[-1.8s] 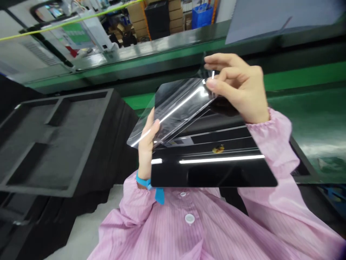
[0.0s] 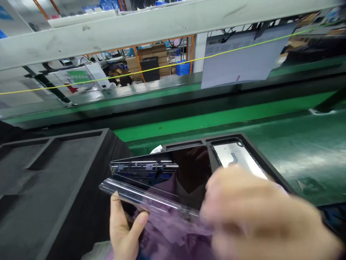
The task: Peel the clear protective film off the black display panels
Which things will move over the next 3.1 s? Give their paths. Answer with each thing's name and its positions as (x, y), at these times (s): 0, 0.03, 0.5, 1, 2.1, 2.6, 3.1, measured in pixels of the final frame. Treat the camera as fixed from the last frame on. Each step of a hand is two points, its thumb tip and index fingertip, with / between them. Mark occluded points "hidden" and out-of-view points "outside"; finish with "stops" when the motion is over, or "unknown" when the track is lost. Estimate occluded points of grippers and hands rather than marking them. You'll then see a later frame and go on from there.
black display panel with clear film: (168, 206) (168, 206) (180, 211) (177, 209) (180, 208) (159, 214) (167, 177)
left hand: (141, 202)/(125, 183) (140, 201)/(124, 182) (143, 208)/(124, 188) (150, 206)/(128, 187) (154, 198)/(138, 190) unknown

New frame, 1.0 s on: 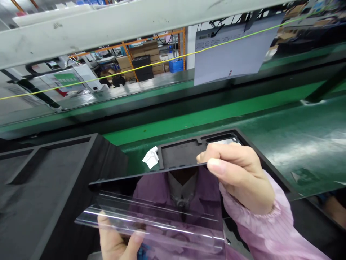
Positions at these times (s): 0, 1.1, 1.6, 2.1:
black display panel with clear film: (165, 220) (168, 218) (138, 233) (159, 182)
left hand: (140, 215)/(116, 197) (145, 206)/(129, 198) unknown
right hand: (205, 161)/(220, 182) (199, 150)/(219, 171) (198, 189)/(186, 189) (181, 169)/(178, 132)

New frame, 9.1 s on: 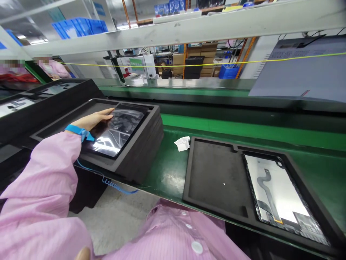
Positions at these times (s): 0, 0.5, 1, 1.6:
left hand: (114, 114)/(117, 116) (138, 154)/(147, 137) (194, 175)/(201, 167) (185, 170)/(192, 169)

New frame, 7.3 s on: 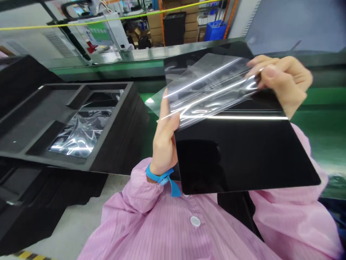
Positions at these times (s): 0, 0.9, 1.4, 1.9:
black display panel with clear film: (235, 123) (54, 92) outside (18, 110)
right hand: (264, 74)/(265, 89) (226, 114)/(226, 111) unknown

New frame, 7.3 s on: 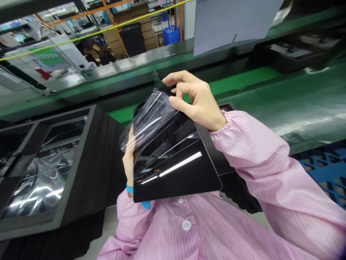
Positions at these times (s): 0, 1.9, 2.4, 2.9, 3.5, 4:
black display panel with clear film: (173, 153) hidden hidden (201, 166) (200, 173) (199, 172)

